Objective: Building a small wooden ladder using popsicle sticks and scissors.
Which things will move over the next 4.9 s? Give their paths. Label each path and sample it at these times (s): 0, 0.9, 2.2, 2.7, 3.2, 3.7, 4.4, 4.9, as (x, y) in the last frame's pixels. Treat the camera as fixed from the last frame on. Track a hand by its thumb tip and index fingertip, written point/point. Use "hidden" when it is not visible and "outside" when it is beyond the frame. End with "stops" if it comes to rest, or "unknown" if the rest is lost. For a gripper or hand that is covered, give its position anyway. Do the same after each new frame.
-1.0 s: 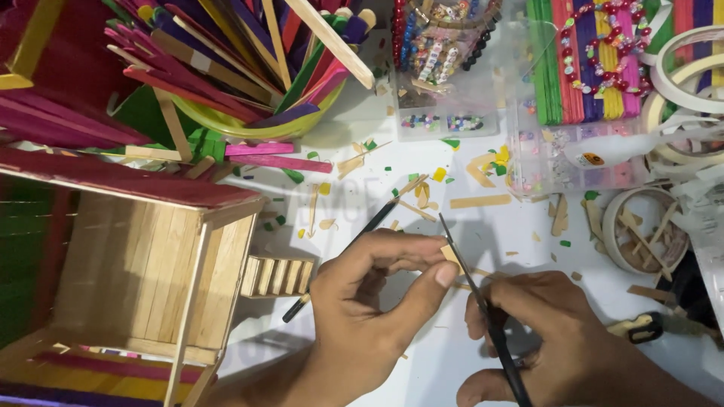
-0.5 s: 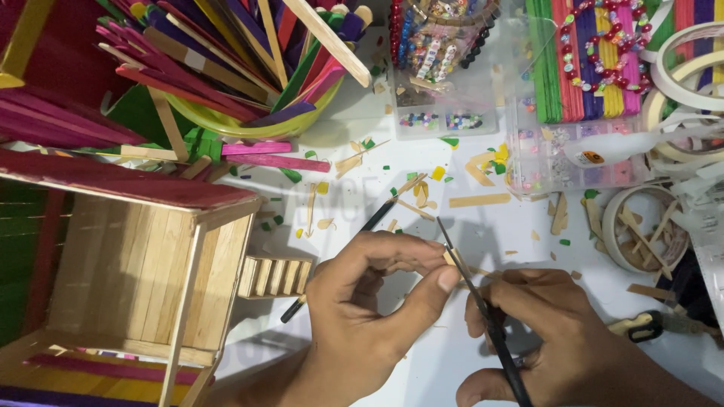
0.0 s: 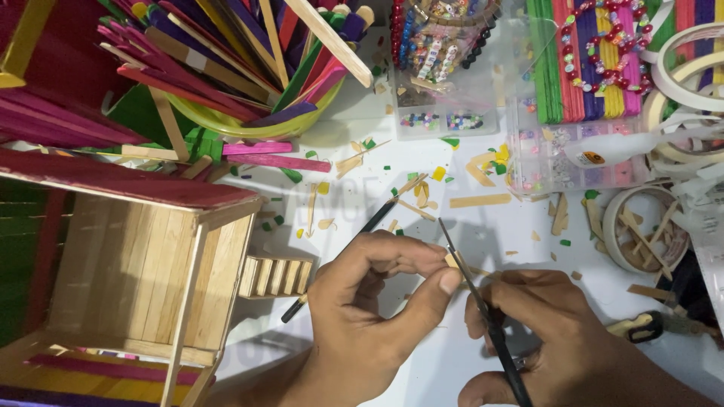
black-handled scissors: (484, 310) (482, 309) (481, 312) (481, 314) (483, 316) (487, 314) (488, 315) (527, 309)
small wooden popsicle stick piece: (451, 261) (451, 261) (456, 264) (459, 271) (463, 276) (470, 287) (473, 294) (450, 276)
left hand: (453, 279)/(431, 264) (452, 278)/(430, 260) (453, 282)/(439, 266) (456, 285)/(441, 273) (458, 289)/(445, 277) (466, 298)/(450, 288) (471, 301)/(456, 294) (445, 281)/(448, 253)
right hand: (452, 400)/(483, 337) (453, 403)/(482, 334) (440, 394)/(489, 344) (442, 396)/(486, 349) (444, 395)/(490, 347) (440, 397)/(477, 337) (440, 391)/(497, 348) (469, 394)/(503, 347)

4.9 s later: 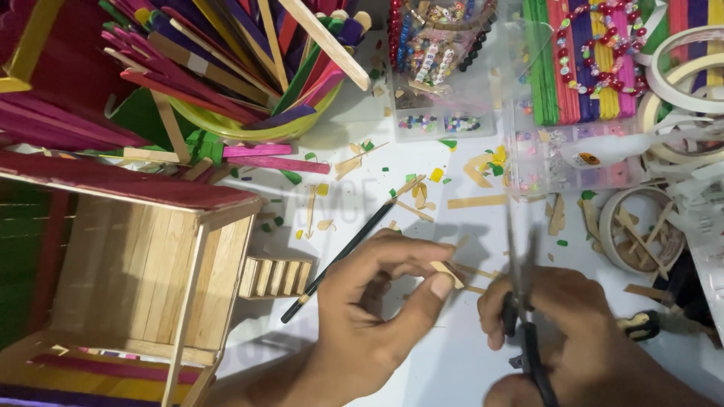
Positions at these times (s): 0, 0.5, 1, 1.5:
black-handled scissors: (524, 308) (481, 311) (480, 309) (487, 329)
small wooden popsicle stick piece: (447, 275) (442, 265) (440, 258) (442, 284)
left hand: (443, 279)/(445, 252) (439, 275)/(417, 237) (440, 271)/(405, 258) (439, 295)/(449, 273)
right hand: (466, 391)/(501, 345) (446, 400)/(484, 330) (452, 400)/(479, 328) outside/(498, 391)

